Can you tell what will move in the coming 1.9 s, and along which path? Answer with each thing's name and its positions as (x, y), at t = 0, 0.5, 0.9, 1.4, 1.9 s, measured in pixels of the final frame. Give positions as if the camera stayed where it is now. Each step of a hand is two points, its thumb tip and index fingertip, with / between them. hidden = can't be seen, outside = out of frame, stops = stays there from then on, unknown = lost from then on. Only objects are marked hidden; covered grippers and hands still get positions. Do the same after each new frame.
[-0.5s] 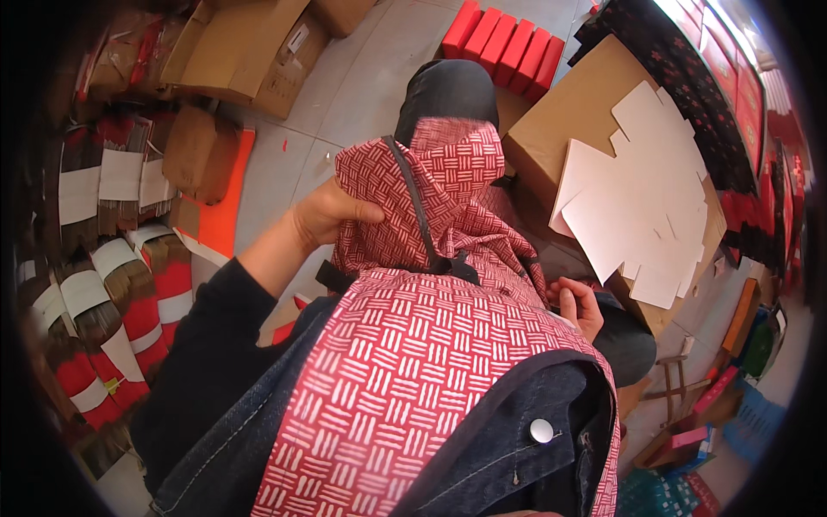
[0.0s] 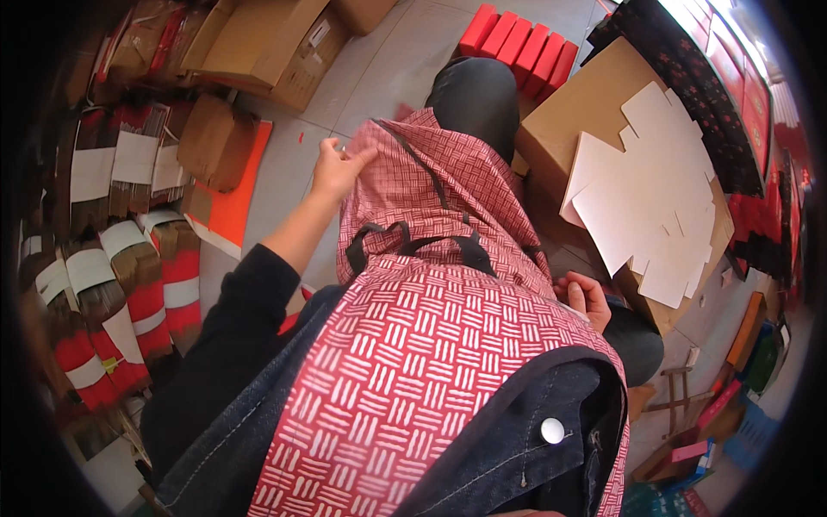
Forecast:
left hand: (363, 149)/(348, 134) (363, 268)/(374, 254) (429, 197)/(432, 186) (388, 237)/(394, 225) (353, 102)/(366, 60)
right hand: (573, 286)/(568, 278) (570, 285)/(566, 277) (567, 275)/(562, 268) (568, 269)/(564, 262) (572, 266)/(569, 257)

